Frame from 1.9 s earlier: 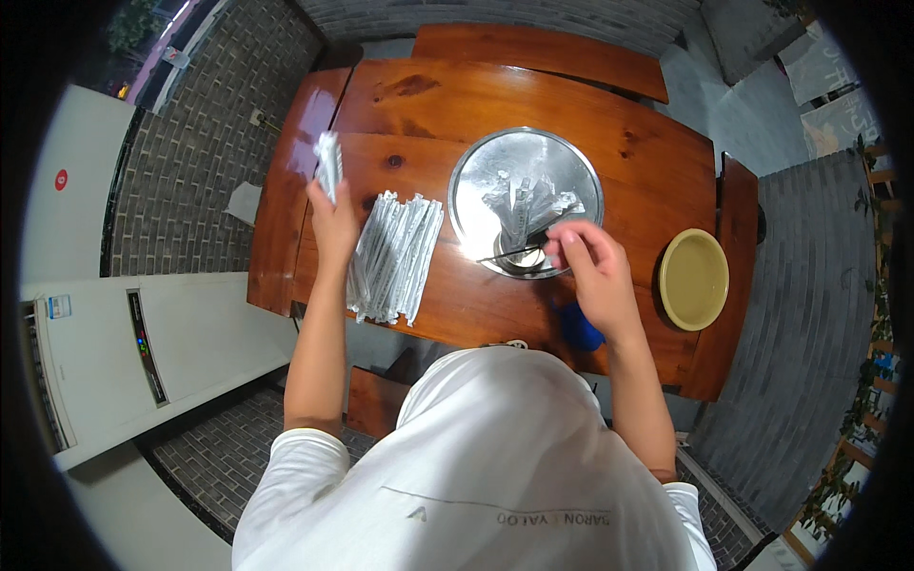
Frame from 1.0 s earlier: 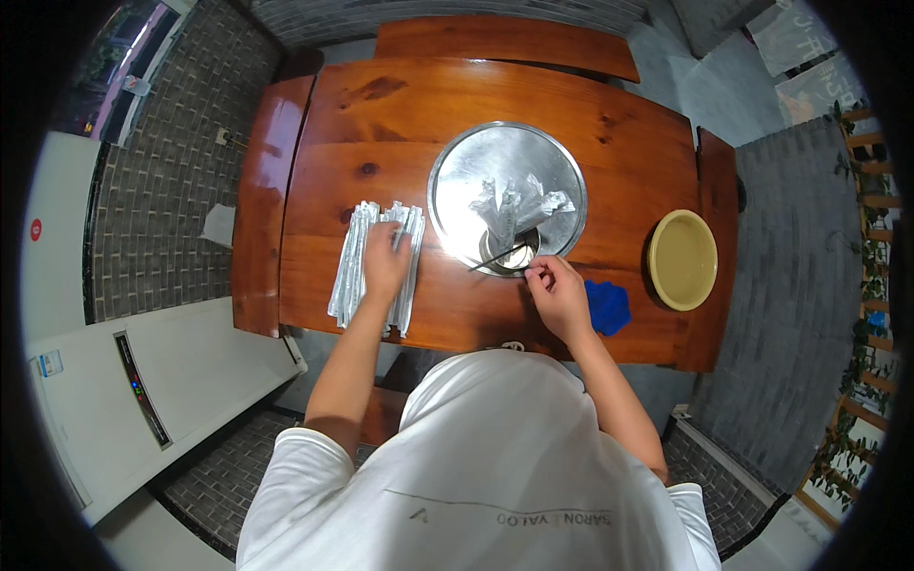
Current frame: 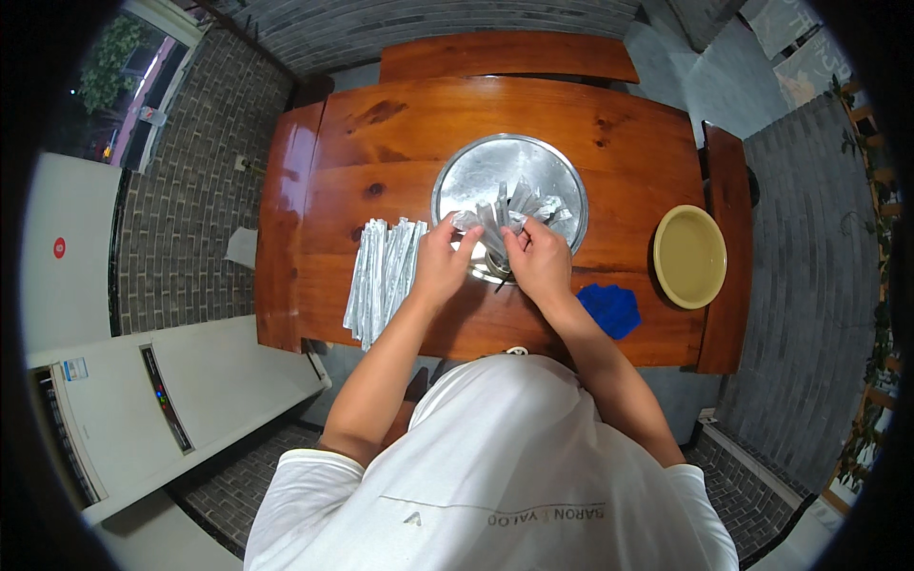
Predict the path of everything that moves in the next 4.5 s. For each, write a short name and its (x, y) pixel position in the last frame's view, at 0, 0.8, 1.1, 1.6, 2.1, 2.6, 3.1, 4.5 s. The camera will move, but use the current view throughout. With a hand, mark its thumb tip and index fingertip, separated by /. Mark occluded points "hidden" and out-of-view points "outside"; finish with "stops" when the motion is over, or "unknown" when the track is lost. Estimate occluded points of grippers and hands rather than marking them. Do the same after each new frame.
bunch of wrapped chopsticks: (493, 228) (499, 234) (485, 231) (429, 226) (328, 249) (361, 256) (361, 270) hidden
wrapped chopstick pair: hidden hidden (472, 182) (472, 182) (472, 182) (472, 182) (476, 184) (489, 252)
left hand: (488, 239)/(483, 231) (484, 216)/(490, 206) (440, 190)/(449, 186) (465, 242)/(455, 185) (348, 245)/(345, 226) (378, 250)/(363, 236) (503, 241)/(495, 234) (525, 269)/(539, 268)
right hand: (511, 238)/(525, 244) (551, 226)/(556, 233) (562, 221)/(563, 226) (459, 220)/(466, 211) (513, 267)/(514, 263) (528, 275)/(530, 275) (526, 277)/(528, 275) (559, 254)/(526, 240)

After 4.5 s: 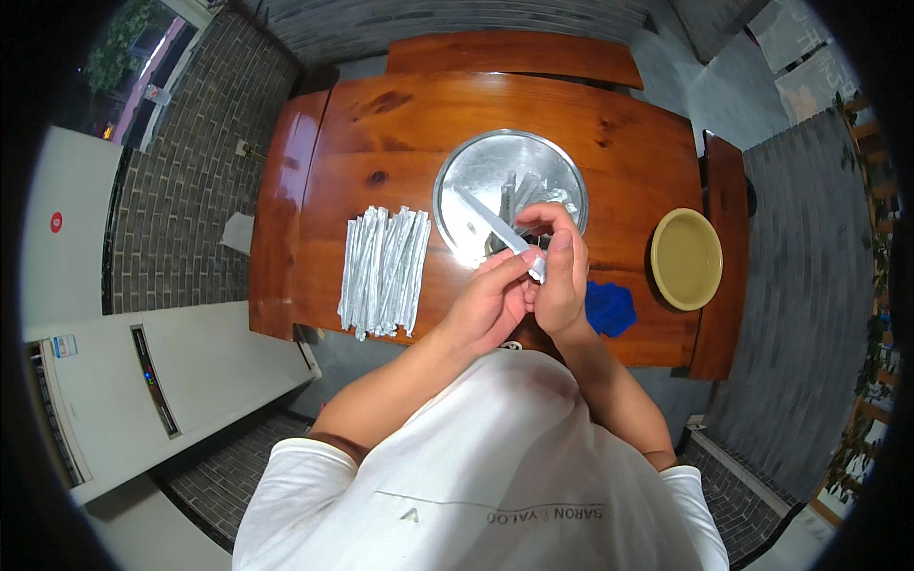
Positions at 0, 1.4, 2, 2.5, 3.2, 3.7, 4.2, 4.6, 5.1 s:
wrapped chopstick pair: (500, 230) (462, 236) (527, 244) (547, 221) hidden hidden hidden hidden hidden
bunch of wrapped chopsticks: hidden hidden hidden (476, 192) (518, 218) (515, 222) (511, 225) (526, 197) (384, 140)
left hand: (532, 252)/(545, 252) (458, 225)/(481, 224) (504, 256)/(501, 240) (493, 202)/(495, 203) (512, 217)/(507, 217) (501, 215)/(495, 218) (501, 213)/(499, 211) (519, 197)/(521, 199) (374, 151)/(409, 133)
right hand: (568, 234)/(534, 223) (504, 299)/(509, 317) (567, 249)/(571, 273) (573, 217)/(563, 237) (548, 221)/(559, 222) (555, 228)/(564, 232) (550, 233)/(559, 226) (545, 220)/(550, 209) (450, 173)/(454, 150)

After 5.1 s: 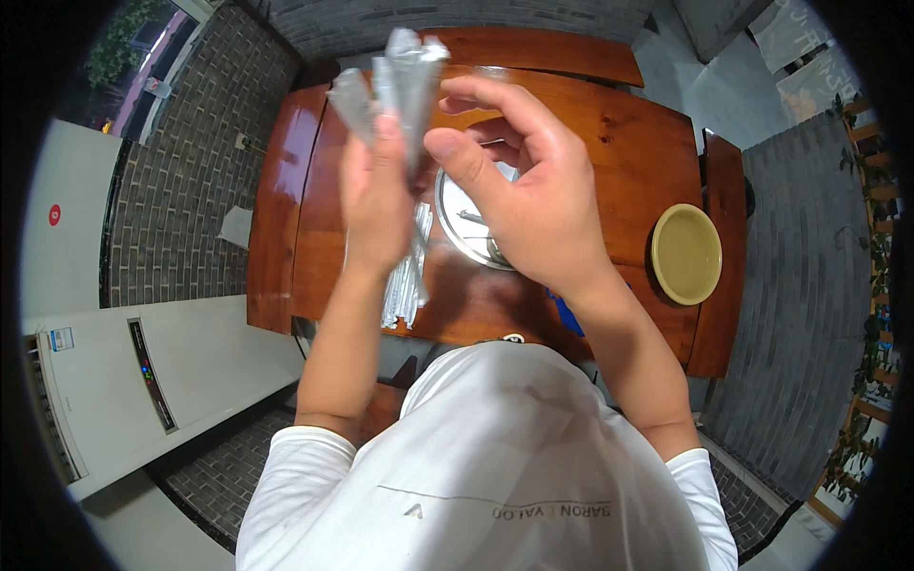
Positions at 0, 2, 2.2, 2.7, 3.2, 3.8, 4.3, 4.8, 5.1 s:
bunch of wrapped chopsticks: hidden (539, 200) (540, 201) (540, 198) (555, 179) (557, 170) (550, 173) (549, 168) (522, 163)
left hand: (388, 130)/(421, 116) (534, 200)/(524, 185) (536, 193)/(524, 182) (531, 195)/(522, 192) (546, 162)/(549, 143) (555, 154)/(553, 137) (549, 178)/(550, 153) (550, 174)/(554, 156) (531, 152)/(530, 149)
right hand: (465, 151)/(469, 131) (561, 213)/(566, 212) (561, 220)/(564, 219) (567, 216)/(574, 208) (578, 191)/(583, 179) (578, 169)/(578, 151) (570, 169)/(567, 163) (569, 172)/(572, 157) (561, 220)/(561, 210)

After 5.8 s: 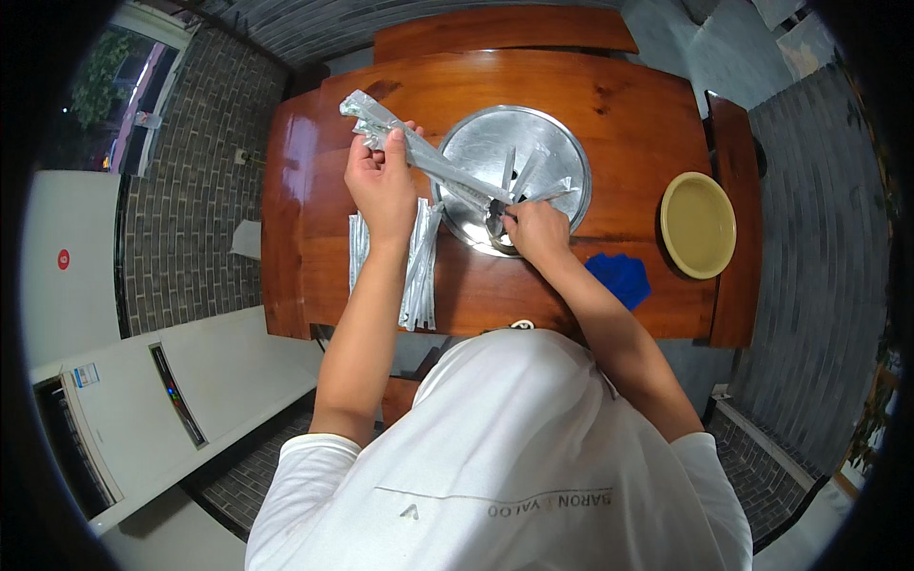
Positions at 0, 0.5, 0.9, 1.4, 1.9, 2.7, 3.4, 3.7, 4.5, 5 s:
bunch of wrapped chopsticks: (426, 154) (356, 165) (359, 181) (372, 191) (401, 202) (467, 230) (469, 208) (477, 226) (489, 242) (467, 238)
wrapped chopstick pair with green print: hidden (394, 188) (381, 196) (391, 209) (417, 222) (472, 257) (464, 233) (463, 245) (474, 265) (457, 272)
left hand: (407, 134)/(408, 128) (304, 144)/(306, 131) (285, 169)/(288, 157) (298, 178)/(303, 168) (329, 180)/(335, 170) (414, 189)/(428, 187) (433, 153)/(446, 156) (446, 161)/(458, 164) (461, 157)/(473, 156) (425, 158)/(439, 162)
right hand: (514, 222)/(518, 222) (491, 217)/(494, 213) (478, 217)/(485, 210) (516, 241)/(515, 233) (524, 255)/(531, 239) (529, 290)/(527, 279) (491, 278)/(484, 291) (481, 300)/(480, 312) (491, 339)/(483, 353) (482, 356)/(487, 368)

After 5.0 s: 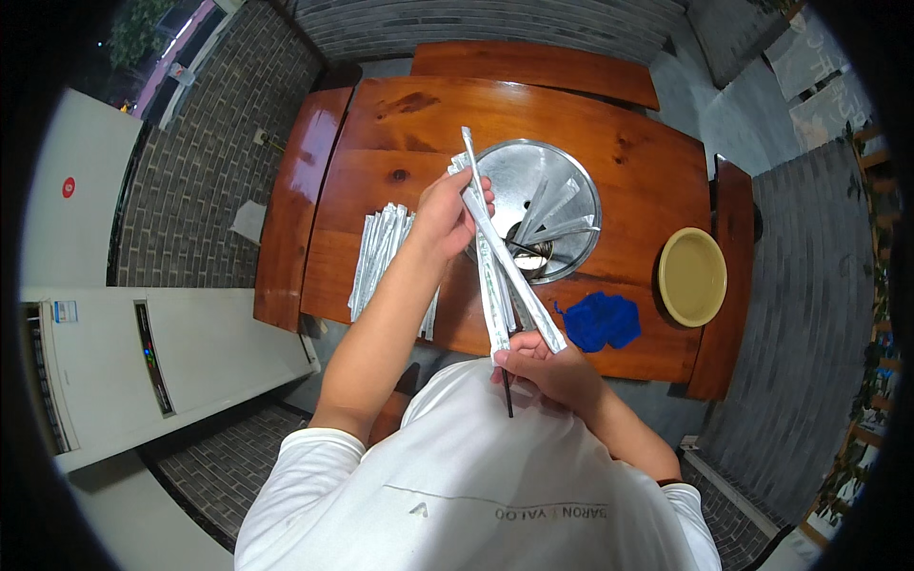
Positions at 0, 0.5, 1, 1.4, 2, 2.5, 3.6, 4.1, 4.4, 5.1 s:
bunch of wrapped chopsticks: (503, 250) (411, 174) (377, 216) (387, 222) hidden hidden hidden hidden hidden hidden
wrapped chopstick pair with green print: (490, 278) (456, 276) (468, 237) (475, 225) (468, 255) (476, 267) (400, 248) hidden hidden hidden
bunch of wrapped chopsticks: (551, 214) (551, 214) (551, 214) (551, 214) (551, 214) (551, 214) (551, 214) (554, 218) (558, 221) (493, 142)
left hand: (475, 171)/(485, 177) (364, 134)/(378, 134) (388, 195)/(379, 192) (433, 195)/(428, 183) (470, 207)/(490, 223) (479, 211)/(496, 229) (415, 246)/(408, 244) (502, 199)/(490, 183) (571, 217)/(564, 204) (509, 124)/(534, 106)
right hand: (504, 357)/(506, 370) (495, 366)/(496, 384) (496, 357)/(493, 369) (499, 356)/(491, 361) (509, 384)/(513, 385) (510, 373)/(510, 376) (521, 304)/(520, 307) (568, 232)/(580, 223) (575, 222)/(570, 227) (528, 167)/(532, 167)

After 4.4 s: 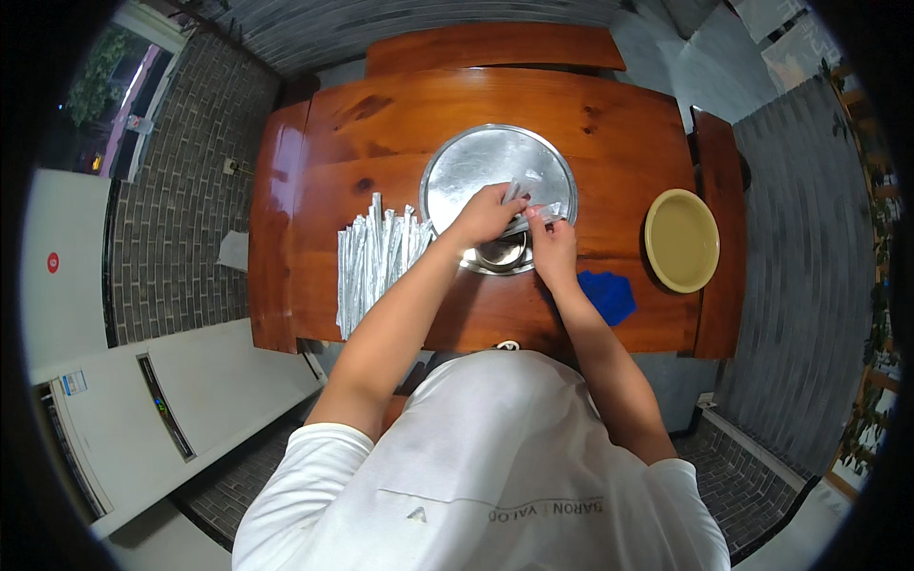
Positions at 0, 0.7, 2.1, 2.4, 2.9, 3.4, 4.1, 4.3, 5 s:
steel chopstick holder cup: (500, 247) (500, 247) (500, 247) (500, 247) (500, 247) (500, 247) (531, 283) (546, 301) (547, 308)
blue cloth: (606, 297) (606, 297) (606, 297) (606, 297) (606, 297) (592, 296) (605, 296) (627, 301) (590, 335)
bare black chopstick: hidden hidden (456, 237) (434, 220) (386, 244) hidden hidden hidden hidden
bunch of wrapped chopsticks: (526, 210) (421, 154) hidden hidden hidden hidden hidden hidden hidden
left hand: (535, 206)/(527, 193) (400, 152)/(437, 115) (412, 259)/(393, 234) (442, 258)/(440, 249) (400, 276)/(389, 276) (457, 266)/(455, 242) (503, 308)/(511, 303) (522, 327)/(529, 320) (583, 379)/(587, 350)
right hand: (538, 212)/(535, 218) (440, 190)/(450, 185) (466, 250)/(469, 244) (443, 251)/(449, 236) (566, 292)/(570, 286) (579, 308)/(590, 300) (624, 306)/(624, 303) (664, 307)/(659, 304) (597, 359)/(591, 350)

